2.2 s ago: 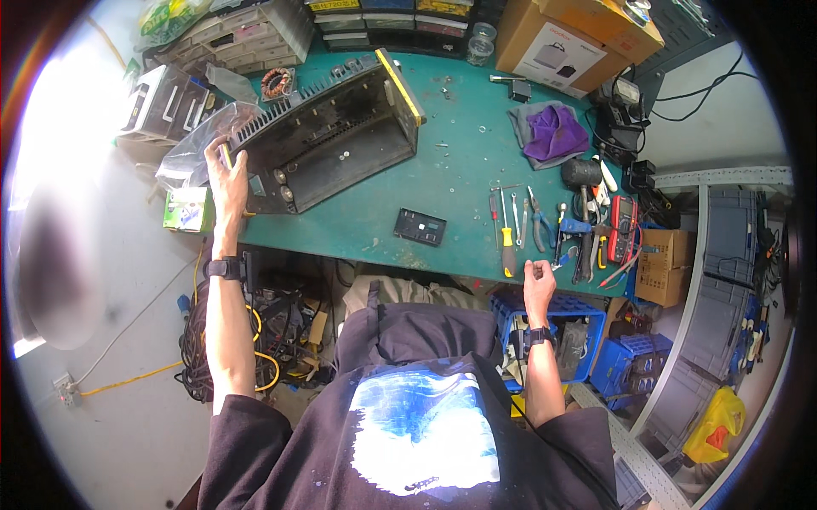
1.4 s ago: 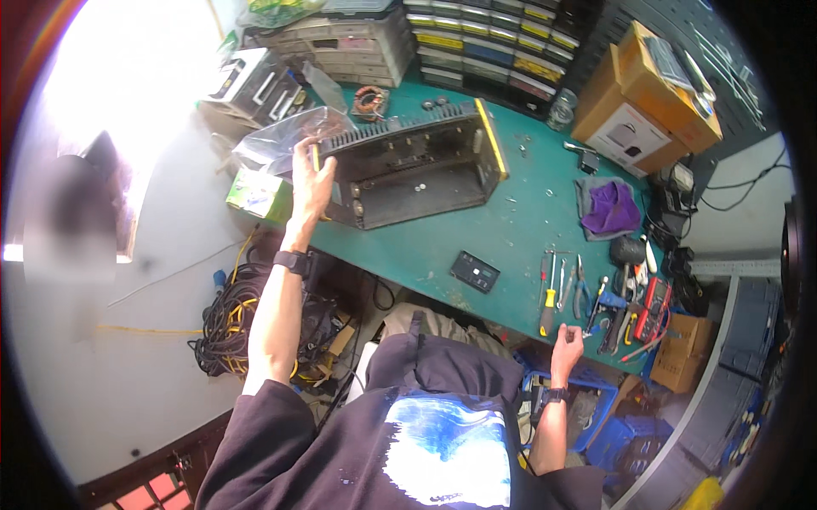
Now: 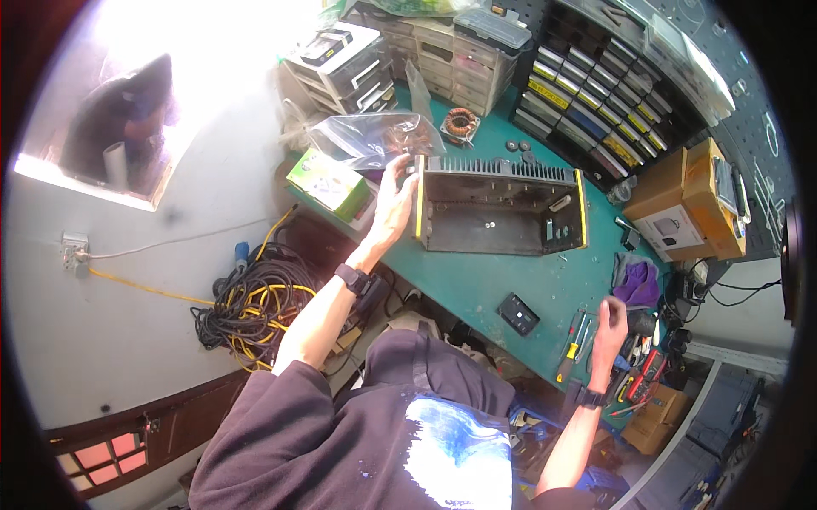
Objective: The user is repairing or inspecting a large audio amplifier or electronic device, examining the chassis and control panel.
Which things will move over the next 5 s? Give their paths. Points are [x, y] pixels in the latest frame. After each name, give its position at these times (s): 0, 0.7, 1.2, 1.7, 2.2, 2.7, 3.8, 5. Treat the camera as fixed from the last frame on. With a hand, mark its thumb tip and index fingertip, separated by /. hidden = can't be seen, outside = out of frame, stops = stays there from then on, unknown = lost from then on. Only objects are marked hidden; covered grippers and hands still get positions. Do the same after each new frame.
left hand: [415, 177]/[407, 157] [421, 179]/[426, 172] [441, 200]/[427, 165] [436, 186]/[441, 152] [433, 184]/[440, 154] [433, 183]/[440, 152] [434, 185]/[442, 155] [431, 167]/[430, 164]
right hand: [606, 304]/[604, 304] [596, 226]/[597, 227] [592, 223]/[596, 229] [587, 221]/[589, 228] [583, 216]/[581, 226] stops

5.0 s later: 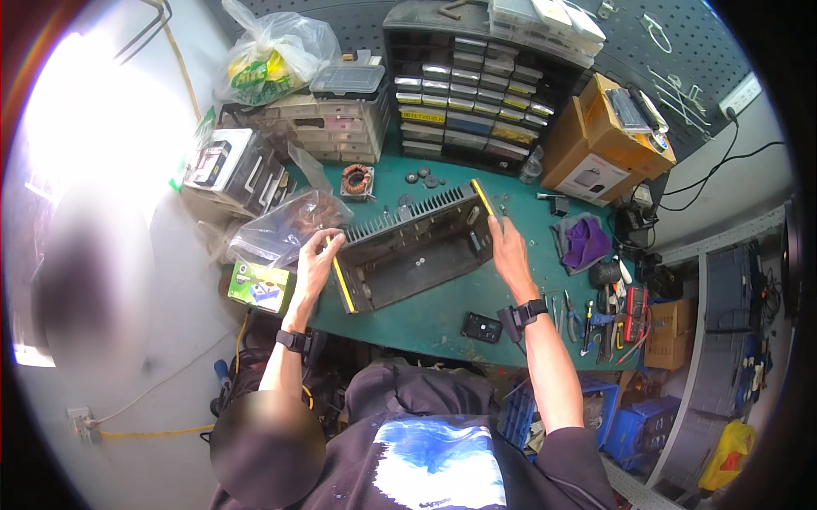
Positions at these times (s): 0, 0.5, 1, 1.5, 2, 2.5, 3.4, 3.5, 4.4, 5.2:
black finned metal chassis with yellow trim: [414, 247] [412, 248] [412, 245] [412, 243] [410, 244] [405, 243] [403, 246] [409, 246] [420, 265] [438, 295]
small black rectangular cover plate: [481, 328] [481, 328] [481, 328] [481, 326] [531, 279] [548, 258] stops
left hand: [342, 238]/[341, 234] [338, 238]/[335, 236] [332, 232]/[327, 231] [330, 233]/[324, 231] [326, 232]/[317, 231] [322, 234]/[312, 233] [311, 238]/[310, 232] [306, 240]/[305, 229] [334, 267]/[323, 261] [347, 325]/[341, 312]
right hand: [493, 218]/[497, 225] [491, 219]/[495, 224] [497, 220]/[499, 224] [486, 342]/[499, 316] [523, 294]/[543, 285] [540, 269]/[560, 264] [505, 199]/[499, 206] [487, 186]/[485, 193] [494, 217]/[500, 219] [534, 291]/[540, 275]

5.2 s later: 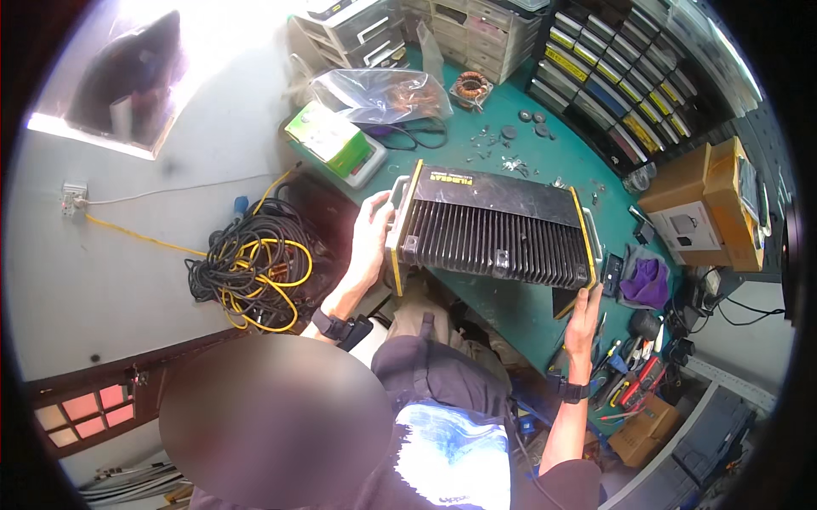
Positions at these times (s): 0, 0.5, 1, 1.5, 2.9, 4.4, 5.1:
black finned metal chassis with yellow trim: [495, 232] [489, 243] [485, 244] [473, 235] [473, 232] [472, 240] [476, 240]
left hand: [388, 209]/[389, 195] [384, 218]/[385, 211] [378, 211]/[382, 223] [389, 189]/[388, 203] [402, 169]/[398, 181] stops
right hand: [585, 289]/[595, 280] [568, 309]/[575, 295] [554, 319]/[559, 307] [515, 332]/[528, 318] [505, 266]/[510, 258] [584, 226]/[588, 222] [572, 261]/[553, 274]

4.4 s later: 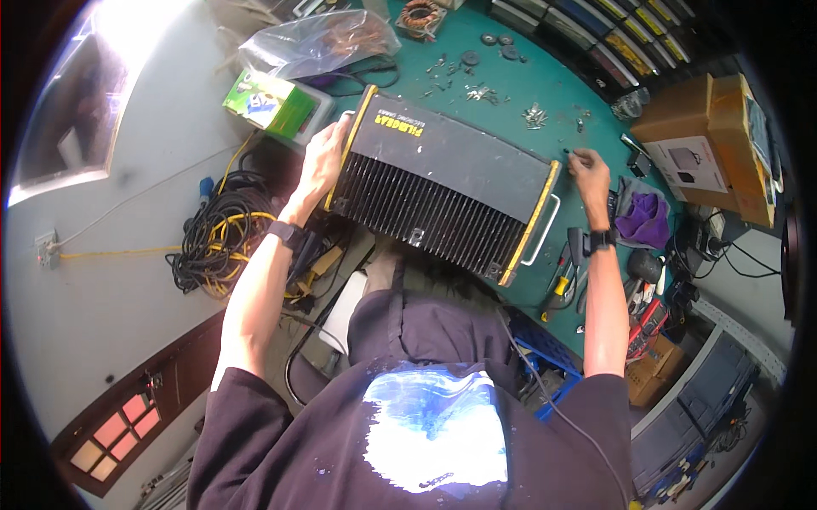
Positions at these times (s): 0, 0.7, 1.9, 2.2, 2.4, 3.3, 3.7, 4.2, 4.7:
left hand: [344, 119]/[350, 130] [346, 117]/[354, 132] [344, 179]/[352, 184] [343, 181]/[351, 186] [343, 182]/[350, 187] [343, 221]/[336, 179] [340, 221]/[329, 188] [337, 217]/[333, 197] [332, 215]/[324, 191]
right hand: [570, 157]/[574, 152] [557, 199]/[538, 214] [576, 208]/[557, 227] [577, 211]/[561, 224] [576, 214]/[560, 228] [572, 213]/[562, 224] [580, 212]/[559, 226] [574, 214]/[559, 238] [562, 207]/[543, 222]

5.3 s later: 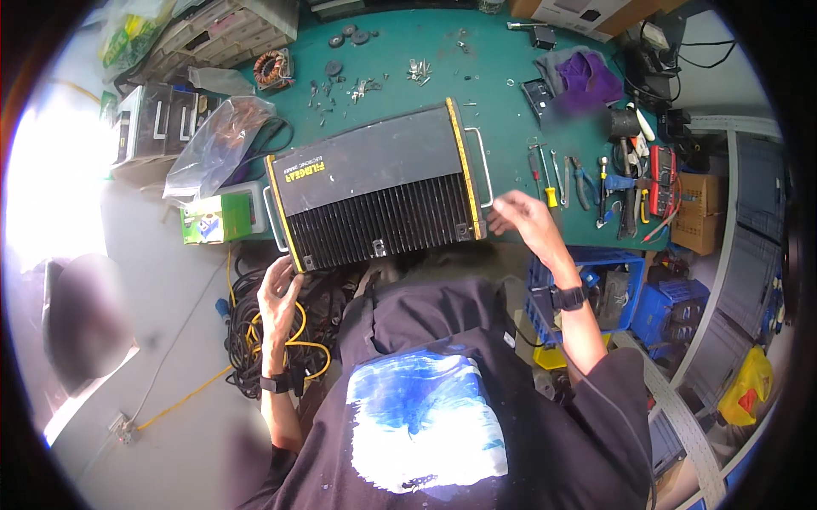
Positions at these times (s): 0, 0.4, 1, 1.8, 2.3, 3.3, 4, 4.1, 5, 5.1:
black finned metal chassis with yellow trim: [373, 189] [372, 185] [366, 185] [372, 193] [372, 176] [354, 129] [366, 122] [359, 126] stops
left hand: [301, 279]/[290, 258] [291, 279]/[282, 264] [289, 270]/[284, 258] [277, 210]/[281, 204] [315, 199]/[327, 201] [276, 136]/[280, 96] [266, 140]/[283, 114] [255, 143]/[269, 117] [326, 134]/[312, 150] [328, 134]/[313, 153]
right hand: [499, 201]/[492, 209] [500, 234]/[488, 225] [504, 223]/[497, 215] [480, 131]/[477, 153] [404, 63]/[420, 103] [297, 159]/[330, 144] [458, 112]/[467, 64] [452, 113]/[459, 63] [466, 103]/[474, 59] [482, 115]/[495, 64]

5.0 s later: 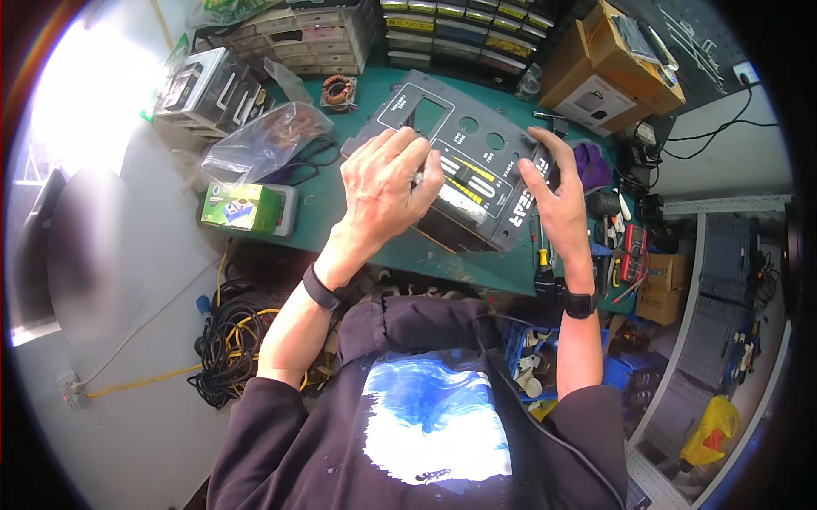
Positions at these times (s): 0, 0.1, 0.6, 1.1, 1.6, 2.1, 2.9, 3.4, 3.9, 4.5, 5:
left hand: [432, 157]/[420, 164] [434, 158]/[421, 166] [432, 163]/[418, 171] [418, 169]/[408, 173] [409, 170]/[401, 175] [403, 177]/[392, 181] [398, 170]/[386, 181] [391, 169]/[385, 177] [355, 164]/[363, 150] [360, 168]/[363, 142] [375, 183]/[370, 148]
right hand: [524, 166]/[532, 139] [533, 176]/[545, 145] [498, 256]/[528, 204] [492, 264]/[528, 192] [495, 266]/[547, 181] [534, 199]/[539, 167] [524, 165]/[503, 156] [518, 163]/[498, 153] [548, 174]/[517, 159] [547, 184]/[535, 162] [547, 195]/[537, 179]

